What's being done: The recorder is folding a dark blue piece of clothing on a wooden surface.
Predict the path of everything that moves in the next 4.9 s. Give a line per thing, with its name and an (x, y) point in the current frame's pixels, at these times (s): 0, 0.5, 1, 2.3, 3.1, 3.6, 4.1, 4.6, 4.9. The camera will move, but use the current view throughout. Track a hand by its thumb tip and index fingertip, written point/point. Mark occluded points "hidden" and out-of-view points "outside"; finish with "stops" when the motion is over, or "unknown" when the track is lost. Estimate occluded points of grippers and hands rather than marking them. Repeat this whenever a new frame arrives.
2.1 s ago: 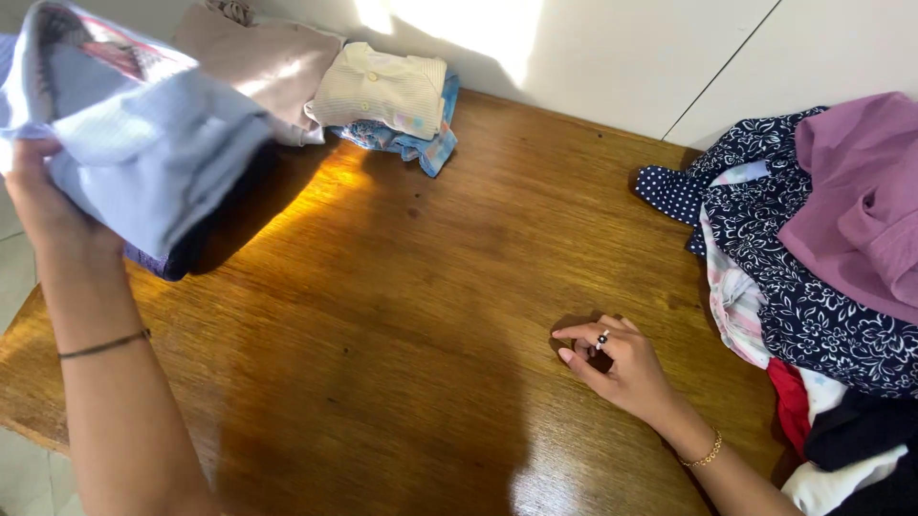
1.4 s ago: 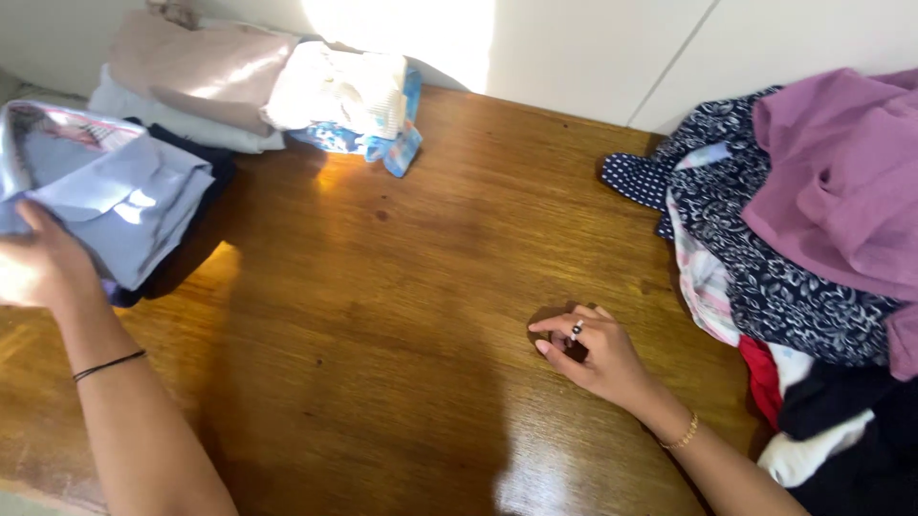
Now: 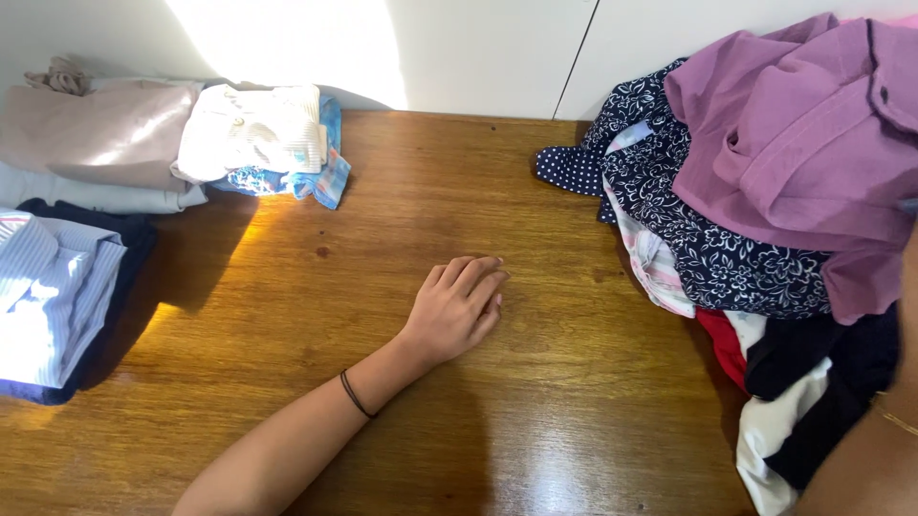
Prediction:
dark navy knit top: (793, 354) (793, 354) (793, 354) (543, 238) (563, 251) (537, 203) (526, 209) (540, 195) (503, 190)
left hand: (497, 294)/(504, 275) (499, 294)/(504, 275) (512, 316)/(522, 284) (386, 204)/(394, 182) (478, 300)/(495, 250) (412, 241)/(386, 191) (489, 268)/(489, 243) (356, 215)/(362, 187) (491, 268)/(495, 257)

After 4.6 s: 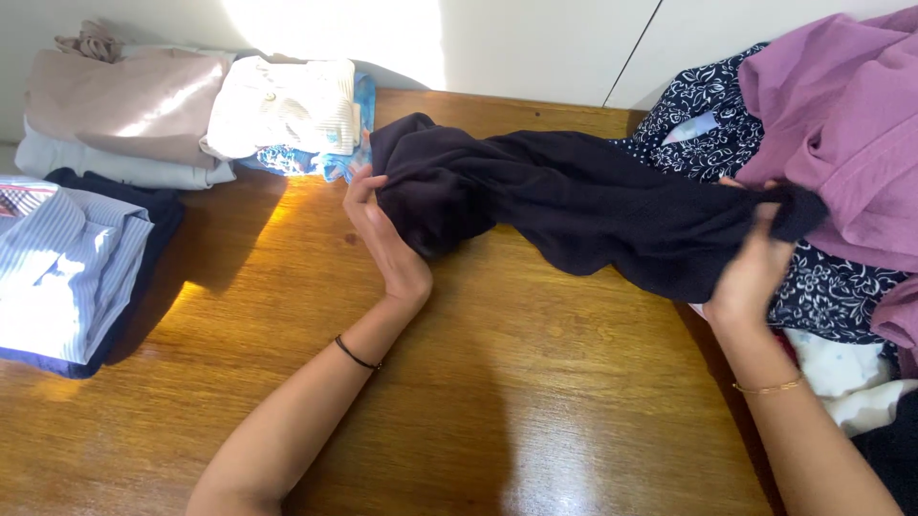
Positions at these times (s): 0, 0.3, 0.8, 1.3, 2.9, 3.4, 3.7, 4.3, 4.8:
dark navy knit top: (581, 198) (540, 190) (539, 200) (541, 207) (510, 180) (516, 216) (520, 237) (521, 212) (520, 238)
left hand: (380, 213)/(386, 180) (521, 275)/(526, 263) (489, 237)/(497, 210) (508, 251)/(513, 240) (145, 49)/outside (176, 53)/(190, 39) (197, 85)/(202, 60) (307, 83)/(249, 23) (344, 328)/(322, 308)
right hand: (760, 208)/(770, 185) (614, 256)/(606, 228) (624, 305)/(629, 289) (576, 297)/(592, 255) unknown

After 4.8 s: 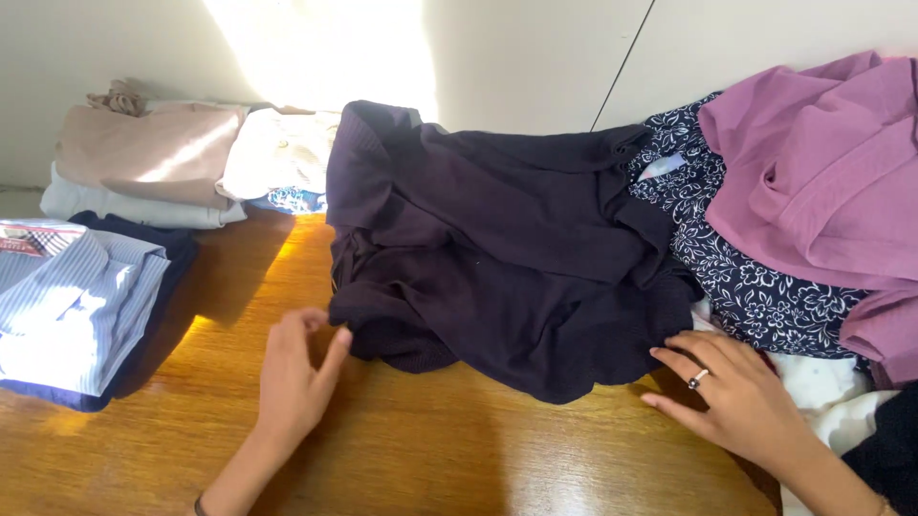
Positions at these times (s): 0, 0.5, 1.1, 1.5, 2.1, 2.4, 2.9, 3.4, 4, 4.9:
dark navy knit top: (509, 255) (509, 254) (506, 278) (507, 285) (500, 313) (493, 314) (484, 310) (478, 316) (487, 318) (491, 330)
left hand: (350, 336)/(329, 319) (358, 339)/(363, 320) (307, 430)/(291, 386) (237, 452)/(241, 427) outside/(189, 515) (279, 348)/(266, 341) (266, 267)/(246, 256) (259, 428)/(225, 404) (226, 477)/(204, 482) outside/(240, 505)
right hand: (649, 396)/(656, 346) (719, 353)/(708, 342) (711, 410)/(700, 368) (746, 408)/(753, 386) (736, 514)/(737, 475) (674, 412)/(678, 385) (643, 300)/(644, 258) (714, 441)/(747, 388) (771, 482)/(792, 479) (713, 371)/(712, 336)

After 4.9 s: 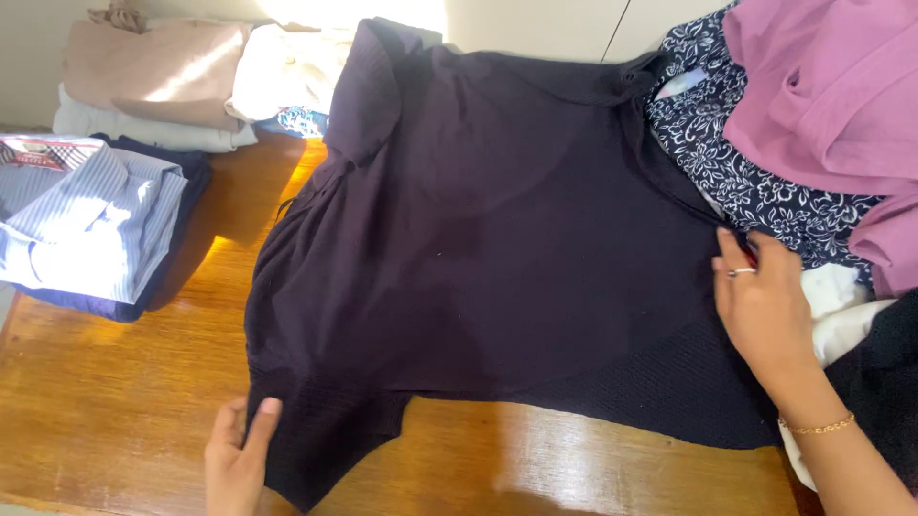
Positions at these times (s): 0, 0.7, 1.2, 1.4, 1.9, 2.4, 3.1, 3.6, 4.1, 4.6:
dark navy knit top: (499, 244) (508, 239) (498, 236) (498, 236) (493, 235) (491, 272) (488, 264) stops
right hand: (719, 268)/(720, 233) (718, 338)/(743, 294) (735, 404)/(757, 367) (740, 402)/(771, 371) (778, 440)/(790, 434) (741, 399)/(753, 368) (659, 257)/(670, 207) (729, 309)/(744, 265) (772, 431)/(821, 427) (820, 403)/(800, 393)

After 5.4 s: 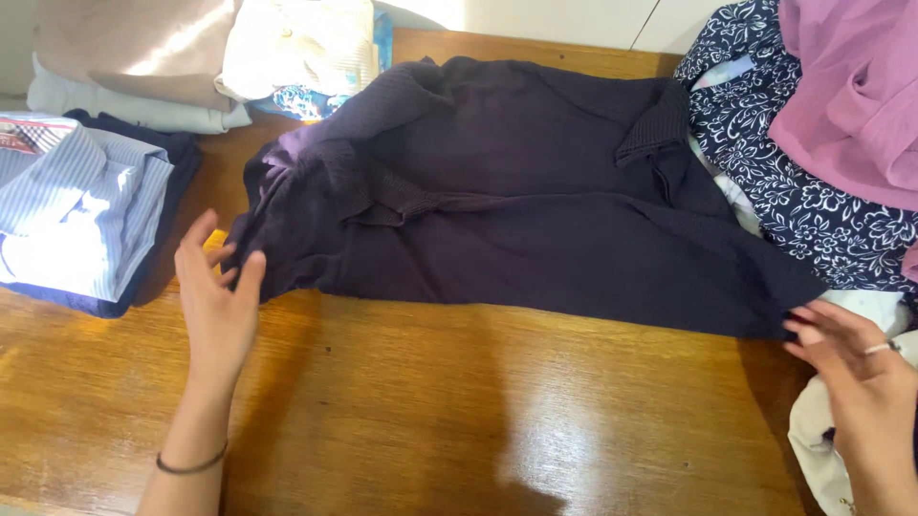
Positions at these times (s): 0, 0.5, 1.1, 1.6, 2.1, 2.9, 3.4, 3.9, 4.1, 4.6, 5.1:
dark navy knit top: (509, 201) (511, 203) (505, 242) (511, 239) (503, 245) (505, 243) (510, 240) (514, 242) (507, 234) (505, 235) (498, 271)
left hand: (260, 260)/(218, 216) (250, 293)/(234, 278) (304, 315)/(282, 328) (283, 319)/(266, 321) (364, 250)/(365, 219) (337, 220)/(337, 197) (330, 180)/(311, 164) (249, 119)/(231, 114) (320, 172)/(260, 118) (350, 345)/(362, 322) (339, 304)/(345, 277)
right hand: (814, 335)/(818, 309) (782, 342)/(805, 336) (757, 374)/(790, 379) (783, 364)/(804, 365) (775, 340)/(781, 324) (787, 335)/(785, 319) (806, 322)/(811, 310) (853, 251)/(855, 237) (768, 260)/(810, 227) (736, 351)/(764, 337) (754, 351)/(808, 302)

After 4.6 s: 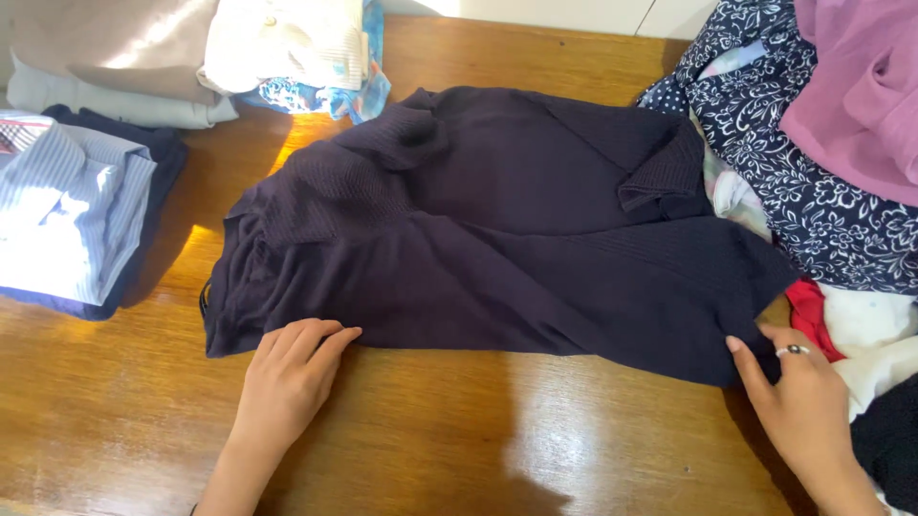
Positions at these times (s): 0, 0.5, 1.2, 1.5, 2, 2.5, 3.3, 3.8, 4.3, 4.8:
dark navy knit top: (499, 234) (491, 274) (489, 271) (494, 269) (508, 266) (504, 270) (502, 265) (506, 264) (492, 269) (481, 259)
left hand: (341, 350)/(352, 327) (328, 310)/(333, 283) (401, 179)/(399, 152) (327, 98)/(329, 73) (268, 96)/(275, 78) (287, 101)/(284, 81) (291, 102)/(286, 81) (291, 99)/(285, 76) (470, 162)/(476, 121) (662, 340)/(678, 338)
right hand: (738, 350)/(768, 335) (757, 351)/(815, 300) (631, 233)/(652, 196) (733, 118)/(743, 108) (785, 78)/(773, 61) (666, 212)/(652, 203) (757, 308)/(721, 258) (752, 314)/(787, 312) (736, 355)/(755, 310) (731, 335)/(712, 334)

